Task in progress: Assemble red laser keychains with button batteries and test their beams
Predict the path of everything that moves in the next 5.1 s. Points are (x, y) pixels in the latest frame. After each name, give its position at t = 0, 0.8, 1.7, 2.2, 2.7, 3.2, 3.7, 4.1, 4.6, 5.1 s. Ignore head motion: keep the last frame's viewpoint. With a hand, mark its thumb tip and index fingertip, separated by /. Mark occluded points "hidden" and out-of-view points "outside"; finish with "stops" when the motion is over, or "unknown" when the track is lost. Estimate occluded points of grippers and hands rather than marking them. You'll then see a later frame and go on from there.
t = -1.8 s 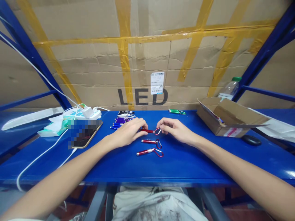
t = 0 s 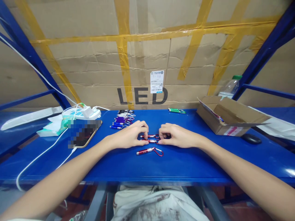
left hand: (149, 142)/(146, 140) (148, 136)/(148, 136) (148, 135)/(148, 136) (147, 135)/(148, 136) (147, 135)/(148, 136) (148, 135)/(149, 137) (150, 141)/(149, 136) stops
right hand: (158, 142)/(165, 141) (158, 136)/(156, 136) (158, 136)/(159, 137) (158, 136)/(158, 136) (155, 140)/(155, 141) (156, 138)/(156, 138) (155, 139)/(153, 135) (154, 139)/(154, 137) (158, 140)/(156, 135) (158, 139)/(158, 136)

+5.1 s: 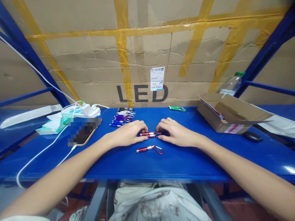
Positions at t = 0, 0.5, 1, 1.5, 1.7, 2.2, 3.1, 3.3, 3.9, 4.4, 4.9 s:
red laser keychain: (147, 149) (147, 149) (147, 149) (147, 149) (147, 149) (147, 149) (146, 149) (146, 150) (150, 141) (150, 133) (151, 126)
left hand: (148, 137)/(146, 134) (148, 137)/(147, 134) (148, 137)/(147, 134) (147, 137)/(147, 134) (147, 138)/(147, 134) (148, 138)/(147, 134) (143, 130)/(143, 129) (144, 129)/(141, 130) (156, 147)/(151, 142) (155, 138)/(149, 136) (149, 127)/(149, 126)
right hand: (158, 137)/(158, 134) (157, 137)/(157, 135) (158, 136)/(157, 135) (158, 137)/(157, 136) (158, 137)/(158, 137) (158, 137)/(157, 137) (153, 150)/(152, 147) (154, 149)/(154, 149) (154, 144)/(160, 147) (153, 135)/(154, 136) (157, 126)/(159, 131)

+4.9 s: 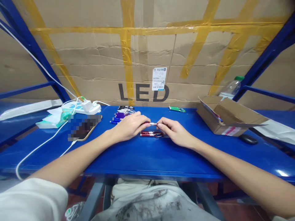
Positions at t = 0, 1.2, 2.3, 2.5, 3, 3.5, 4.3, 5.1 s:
red laser keychain: (151, 124) (151, 124) (150, 125) (150, 124) (151, 123) (156, 125) (159, 122) (159, 126)
left hand: (149, 125)/(149, 124) (149, 127)/(147, 125) (146, 124)/(146, 123) (146, 124)/(146, 122) (148, 127)/(144, 124) (137, 120)/(137, 127) (139, 118)/(134, 123) (143, 107)/(144, 117)
right hand: (157, 124)/(159, 130) (158, 126)/(159, 125) (159, 128)/(154, 127) (159, 127)/(154, 126) (154, 127)/(151, 126) (157, 127)/(157, 129) (160, 125)/(160, 125) (160, 128)/(159, 129)

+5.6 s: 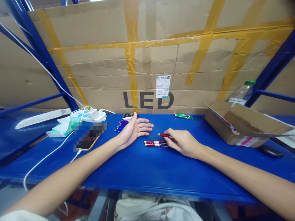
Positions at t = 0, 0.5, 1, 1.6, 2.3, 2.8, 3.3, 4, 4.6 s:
red laser keychain: (153, 145) (153, 145) (153, 145) (153, 145) (153, 145) (153, 145) (150, 145) (161, 144) (164, 135)
red laser keychain: (165, 135) (165, 136) (166, 136) (165, 135) (164, 135) (163, 145) (160, 159) stops
left hand: (137, 110)/(149, 121) (136, 110)/(151, 120) (134, 108)/(153, 117) (134, 108)/(153, 116) (133, 108)/(153, 116) (152, 123)/(152, 130) (151, 123)/(151, 129) (148, 117)/(149, 124) (132, 108)/(151, 115)
right hand: (165, 138)/(165, 138) (166, 139)/(165, 139) (167, 138)/(166, 139) (167, 138)/(161, 135) (166, 138)/(162, 136) (163, 148)/(159, 146) (160, 150)/(152, 147) (161, 146)/(158, 146) (165, 138)/(159, 133)

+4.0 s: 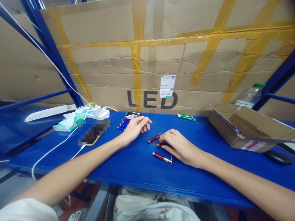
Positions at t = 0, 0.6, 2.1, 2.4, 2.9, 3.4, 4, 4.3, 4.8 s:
red laser keychain: (163, 144) (166, 134) (165, 140) (166, 140) (166, 137) (165, 138) (165, 138) (165, 138) (165, 146)
left hand: (151, 117)/(151, 123) (136, 106)/(154, 114) stops
right hand: (163, 145)/(160, 145) (167, 138)/(161, 133) (166, 144)/(159, 140) (166, 143)/(160, 139) (168, 140)/(160, 130) (169, 141)/(160, 132) (168, 141)/(160, 137) (169, 141)/(161, 138) (164, 148)/(159, 145)

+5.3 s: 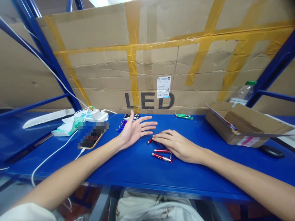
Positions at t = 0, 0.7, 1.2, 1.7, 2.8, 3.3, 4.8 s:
red laser keychain: (152, 140) (162, 141) (166, 129) (166, 135) (165, 136) (165, 135) (163, 139)
right hand: (163, 145)/(152, 141) (163, 140)/(159, 141) (167, 132)/(161, 129) (166, 137)/(163, 138) (166, 138)/(163, 139) (167, 139)/(160, 136) (164, 142)/(159, 140)

